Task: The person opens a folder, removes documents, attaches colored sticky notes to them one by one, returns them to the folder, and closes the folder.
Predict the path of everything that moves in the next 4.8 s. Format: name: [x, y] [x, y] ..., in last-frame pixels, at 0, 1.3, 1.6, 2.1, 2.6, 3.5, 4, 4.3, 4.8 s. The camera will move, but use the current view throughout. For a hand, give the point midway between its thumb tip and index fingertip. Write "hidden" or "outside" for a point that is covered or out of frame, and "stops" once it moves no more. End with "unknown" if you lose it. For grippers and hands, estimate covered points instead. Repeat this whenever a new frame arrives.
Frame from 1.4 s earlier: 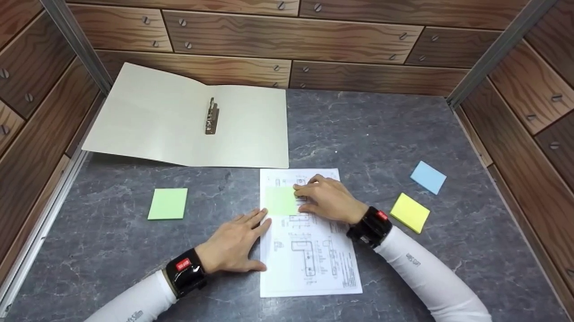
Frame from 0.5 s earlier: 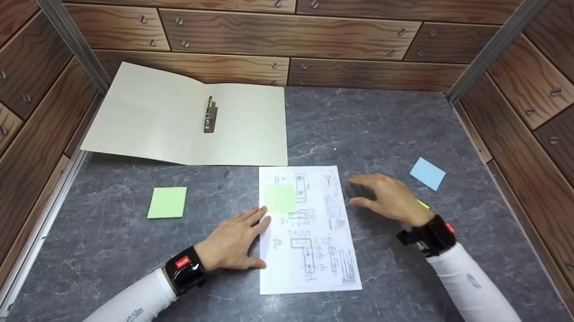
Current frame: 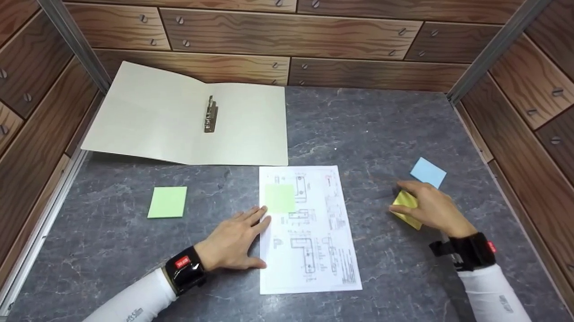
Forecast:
yellow sticky note pad: [406, 210] [405, 206] [402, 206] [377, 197] [335, 199] [308, 202] [307, 203] [304, 201] [302, 196]
left hand: [278, 243] [277, 239] [279, 233] [288, 216] [299, 209] [306, 204] [306, 204] [303, 202] [301, 199]
right hand: [398, 199] [407, 205] [405, 198] [383, 186] [343, 186] [316, 190] [315, 192] [322, 186] [312, 204]

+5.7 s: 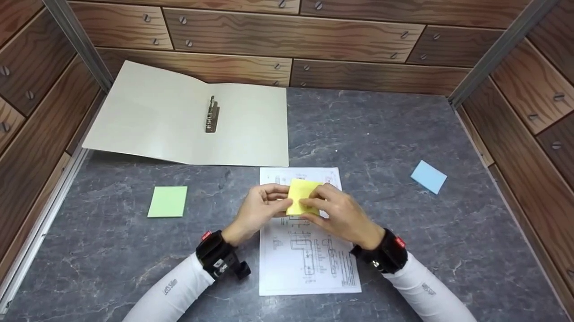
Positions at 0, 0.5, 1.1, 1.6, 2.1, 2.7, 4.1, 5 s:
yellow sticky note pad: [304, 198] [304, 199] [304, 200] [303, 204] [303, 210] stops
single yellow sticky note: hidden hidden hidden [303, 192] [306, 193] [312, 198] [315, 193] [318, 190]
right hand: [310, 214] [310, 208] [313, 210] [315, 204] [320, 200] [322, 196] [327, 189] [333, 184]

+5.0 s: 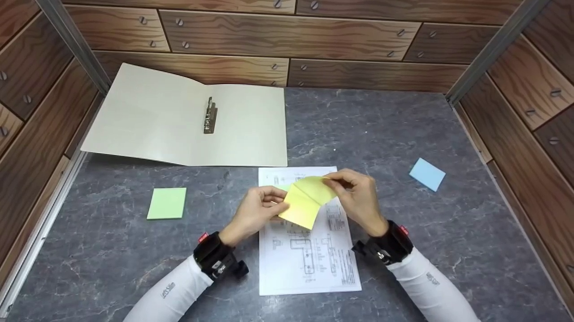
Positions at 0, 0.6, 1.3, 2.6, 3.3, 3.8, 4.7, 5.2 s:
yellow sticky note pad: [300, 207] [298, 205] [294, 204] [223, 205] [214, 212] [209, 211] stops
single yellow sticky note: [317, 189] [320, 182] [326, 176] [335, 178] [335, 181] [336, 181] [330, 180] [323, 182]
left hand: [297, 205] [295, 203] [291, 203] [222, 206] [213, 209] [208, 211] [243, 207] [275, 211]
right hand: [332, 183] [337, 179] [344, 175] [348, 178] [348, 181] [348, 181] [344, 185] [338, 190]

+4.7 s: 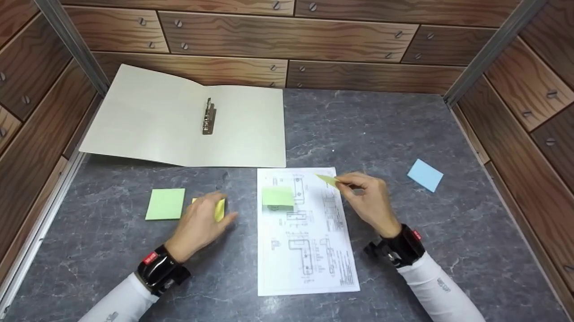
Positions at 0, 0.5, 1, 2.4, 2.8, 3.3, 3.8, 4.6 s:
single yellow sticky note: [328, 181] [322, 183] [315, 187] [311, 191] [311, 190] [311, 191] stops
left hand: [241, 208] [274, 212] [286, 215] stops
right hand: [342, 186] [337, 190] [330, 196] [322, 197] [322, 196] [322, 196] [322, 199] [318, 207]

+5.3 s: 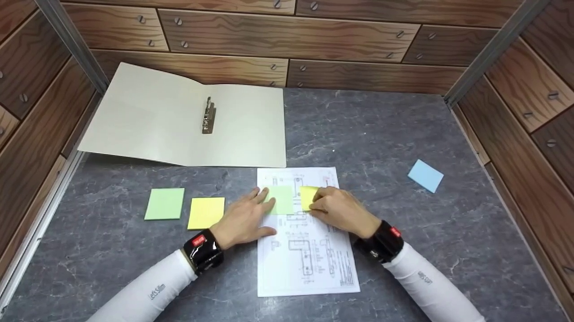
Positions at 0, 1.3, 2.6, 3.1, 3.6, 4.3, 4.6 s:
right hand: [316, 214] [309, 209] [326, 210] [333, 211] stops

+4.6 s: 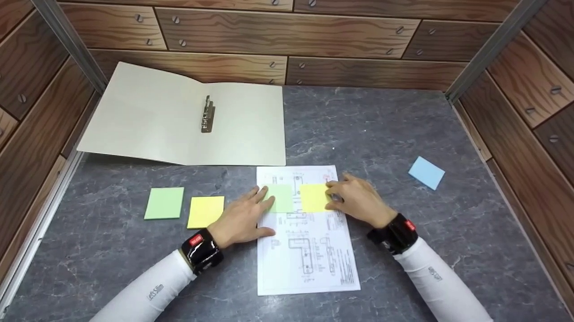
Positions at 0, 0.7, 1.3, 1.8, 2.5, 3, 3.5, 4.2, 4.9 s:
single yellow sticky note: [314, 198] [321, 200] [329, 196] stops
blue sticky note pad: [426, 173] [426, 173] [426, 173] [426, 173] [426, 173] [426, 175] [422, 177] [381, 186] [329, 206]
white technical drawing sheet: [306, 229] [312, 231] [318, 231] stops
left hand: [284, 217] [286, 224] [293, 225] [293, 225] [293, 225] [293, 225] [293, 223] [290, 205] [295, 206]
right hand: [332, 205] [339, 206] [354, 198] [396, 169] [424, 169] [428, 172] [430, 168] [388, 171] [335, 190]

